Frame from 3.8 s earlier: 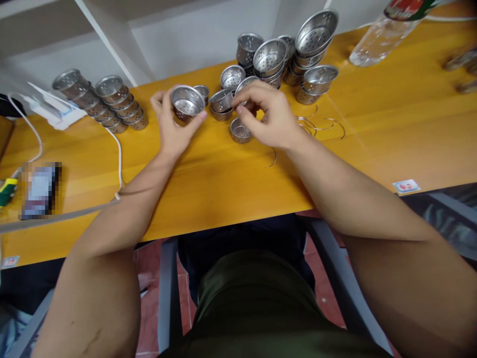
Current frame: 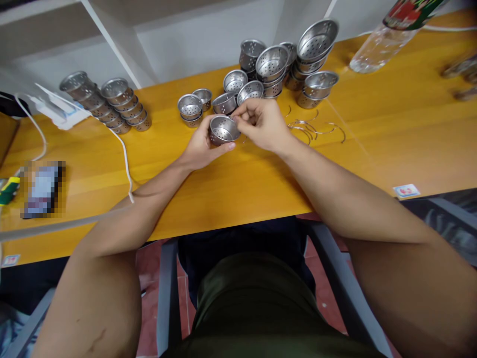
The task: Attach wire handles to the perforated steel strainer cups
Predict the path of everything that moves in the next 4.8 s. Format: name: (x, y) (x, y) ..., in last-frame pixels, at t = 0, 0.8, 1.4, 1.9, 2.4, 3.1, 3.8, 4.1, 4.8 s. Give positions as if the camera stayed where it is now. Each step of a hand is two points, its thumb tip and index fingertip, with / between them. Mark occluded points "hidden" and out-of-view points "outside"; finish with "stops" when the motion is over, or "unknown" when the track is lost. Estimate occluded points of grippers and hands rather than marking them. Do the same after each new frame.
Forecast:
perforated steel strainer cup: (190, 107) (190, 107) (190, 107) (190, 107) (190, 107) (190, 107) (190, 107) (188, 108) (197, 98)
perforated steel strainer cup: (224, 130) (226, 134) (221, 133) (219, 131) (219, 130) (214, 121) (191, 101) (185, 95) (197, 85)
thin curved wire handle: (237, 121) (231, 124) (228, 126) (227, 128) (226, 129) (219, 119) hidden hidden hidden
left hand: (235, 147)/(227, 116) (236, 162)/(230, 119) (233, 145)/(228, 125) (233, 148)/(226, 125) (232, 148)/(225, 123) (224, 140)/(213, 107) (197, 113)/(178, 95) (192, 104)/(174, 97) (196, 114)/(184, 105)
right hand: (222, 122)/(225, 121) (220, 129)/(228, 123) (217, 124)/(227, 128) (226, 136)/(232, 132) (221, 142)/(231, 132) (218, 141)/(218, 127) (224, 119)/(230, 113) (223, 121)/(228, 117) (224, 122)/(227, 120)

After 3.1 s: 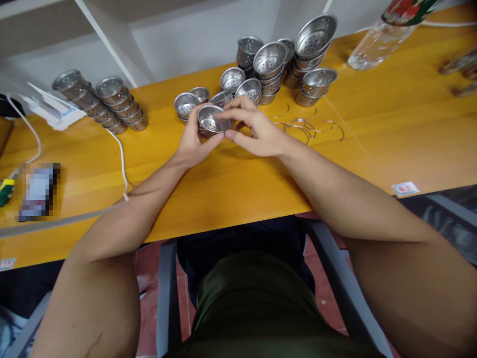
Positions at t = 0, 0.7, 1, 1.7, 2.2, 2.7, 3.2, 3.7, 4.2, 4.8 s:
perforated steel strainer cup: (186, 104) (186, 104) (185, 107) (194, 97) (194, 97) (194, 97) (194, 97) (194, 97) (194, 97) hidden
perforated steel strainer cup: (211, 120) (188, 100) (182, 94) (195, 83) stops
stack of steel strainer cups: (124, 106) (124, 106) (124, 106) (124, 106) (125, 94) (140, 98) (146, 103) (146, 105) (149, 112) (149, 112)
perforated steel strainer cup: (110, 88) (110, 88) (110, 88) (110, 88) (119, 86) (128, 83) (136, 89) (134, 87) (173, 106) (226, 131)
left hand: (222, 139)/(211, 106) (195, 113)/(175, 94) (189, 103)/(171, 96) (194, 114)/(182, 104) (134, 104)/(106, 66) (168, 111)/(147, 92) (159, 98)/(140, 91) (155, 104)/(135, 90) unknown
right hand: (216, 140)/(216, 126) (222, 118)/(228, 112) (220, 120)/(226, 116) (222, 122)/(225, 119) (223, 121)/(224, 121) (223, 122)/(225, 122) (223, 126)/(225, 125) (223, 126)/(225, 124) (221, 127)/(224, 122) (212, 151)/(216, 125)

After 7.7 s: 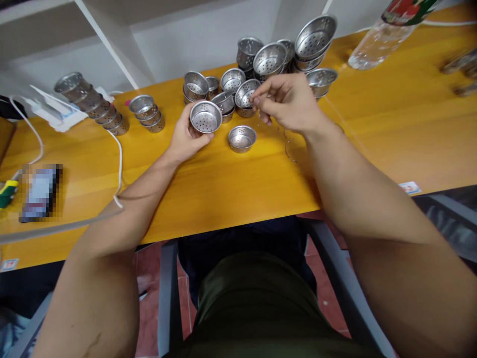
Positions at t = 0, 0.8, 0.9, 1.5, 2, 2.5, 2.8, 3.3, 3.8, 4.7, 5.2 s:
perforated steel strainer cup: (205, 118) (219, 125) (220, 126) (220, 127) (216, 129) (213, 132) (212, 131) (211, 129) (210, 125) (246, 78) (239, 84)
thin curved wire handle: (259, 100) (232, 115) (231, 116) (226, 117) (223, 121) (224, 129) (221, 128) (219, 129) hidden hidden hidden
left hand: (211, 142)/(201, 105) (221, 149)/(217, 113) (222, 150)/(218, 115) (231, 155)/(222, 114) (228, 154)/(219, 114) (227, 154)/(220, 119) (226, 152)/(220, 119) (225, 151)/(217, 115) (225, 144)/(210, 112) (222, 140)/(216, 122) (223, 143)/(220, 125)
right hand: (240, 104)/(250, 103) (216, 118)/(219, 113) (216, 120)/(218, 115) (215, 120)/(221, 119) (211, 121)/(220, 120) (218, 143)/(225, 134) (214, 141)/(225, 133) (212, 140)/(221, 130) (220, 146)/(214, 136) (215, 143)/(204, 113) (235, 104)/(240, 94)

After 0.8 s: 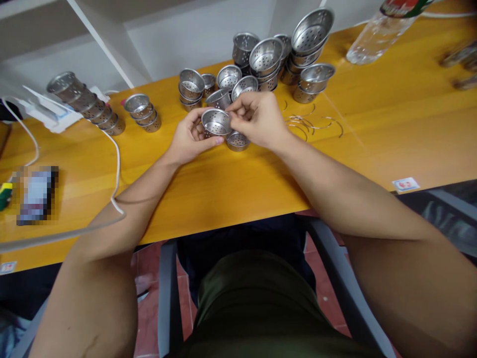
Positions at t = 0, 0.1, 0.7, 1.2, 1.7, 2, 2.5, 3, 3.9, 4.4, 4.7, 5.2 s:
perforated steel strainer cup: (215, 123) (216, 124) (217, 125) (212, 128) (210, 130) (209, 129) (208, 127) (207, 124) (241, 75) (235, 82) stops
perforated steel strainer cup: (238, 140) (238, 140) (238, 140) (238, 140) (238, 140) (238, 140) (238, 140) (238, 140) (238, 140) (238, 140) (238, 140) (221, 141)
thin curved wire handle: (229, 113) (228, 114) (223, 116) (220, 119) (220, 128) (218, 127) (216, 127) hidden hidden hidden hidden hidden
left hand: (218, 148)/(214, 112) (219, 149)/(215, 114) (228, 154)/(219, 112) (226, 153)/(215, 112) (224, 153)/(217, 117) (224, 150)/(217, 117) (223, 149)/(214, 114) (222, 143)/(207, 110) (220, 139)/(213, 120) (221, 142)/(217, 124) (228, 149)/(227, 127) (225, 157)/(217, 142)
right hand: (213, 117)/(215, 112) (213, 119)/(215, 113) (211, 119)/(218, 117) (207, 120)/(216, 119) (215, 142)/(222, 132) (210, 140)/(221, 132) (208, 139)/(218, 128) (217, 145)/(211, 135) (211, 142)/(200, 111) (232, 101)/(237, 91) (258, 84)/(248, 80) (290, 124)/(287, 122)

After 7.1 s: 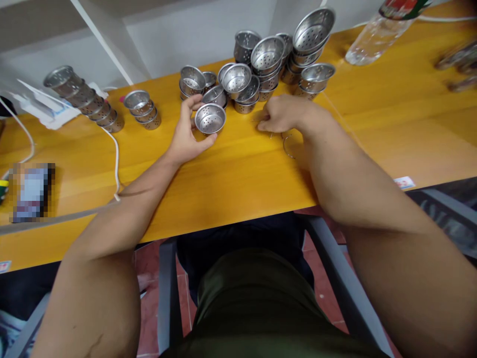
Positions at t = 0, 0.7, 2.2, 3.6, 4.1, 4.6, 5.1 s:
perforated steel strainer cup: (210, 119) (207, 123) (216, 130) (218, 140) (219, 139) (219, 140) (214, 139)
thin curved wire handle: (260, 127) (239, 116) (224, 119) (222, 135) (225, 135) (221, 134) (222, 139)
left hand: (218, 138)/(203, 99) (222, 137)/(208, 107) (230, 151)/(220, 116) (230, 159)/(223, 142) (229, 161)/(223, 143) (231, 160)/(222, 143) (229, 155)/(223, 142)
right hand: (261, 130)/(269, 118) (223, 108)/(244, 109) (214, 127)/(221, 120) (218, 144)/(223, 141) (218, 143)/(231, 145) (215, 143)/(228, 142) (221, 154)/(227, 144)

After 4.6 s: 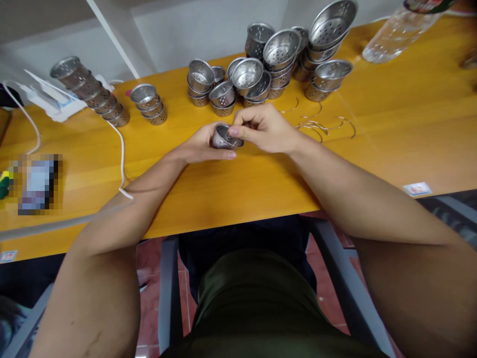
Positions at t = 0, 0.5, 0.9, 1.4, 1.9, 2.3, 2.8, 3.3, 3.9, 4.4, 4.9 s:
stack of steel strainer cups: (149, 103) (149, 103) (149, 103) (149, 103) (149, 103) (149, 103) (149, 103) (149, 103) (153, 102) (156, 101) (159, 100)
perforated steel strainer cup: (226, 137) (221, 136) (224, 137) (223, 137) (214, 122) (216, 121) (194, 112) (199, 109) stops
thin curved wire handle: (229, 131) (230, 136) (230, 136) (227, 135) (223, 119) hidden hidden hidden hidden hidden hidden
left hand: (237, 159)/(228, 140) (236, 153)/(229, 139) (236, 161)/(230, 137) (237, 160)/(229, 138) (231, 139)/(223, 116) (226, 142)/(222, 111) (207, 119)/(188, 103) (205, 116)/(188, 105) unknown
right hand: (223, 140)/(235, 139) (229, 152)/(234, 141) (225, 144)/(235, 136) (221, 144)/(231, 137) (226, 131)/(226, 124) (223, 146)/(219, 133) (225, 137)/(224, 125) (224, 138)/(225, 128) (226, 138)/(225, 131) (226, 139)/(225, 134) (228, 135)/(226, 132)

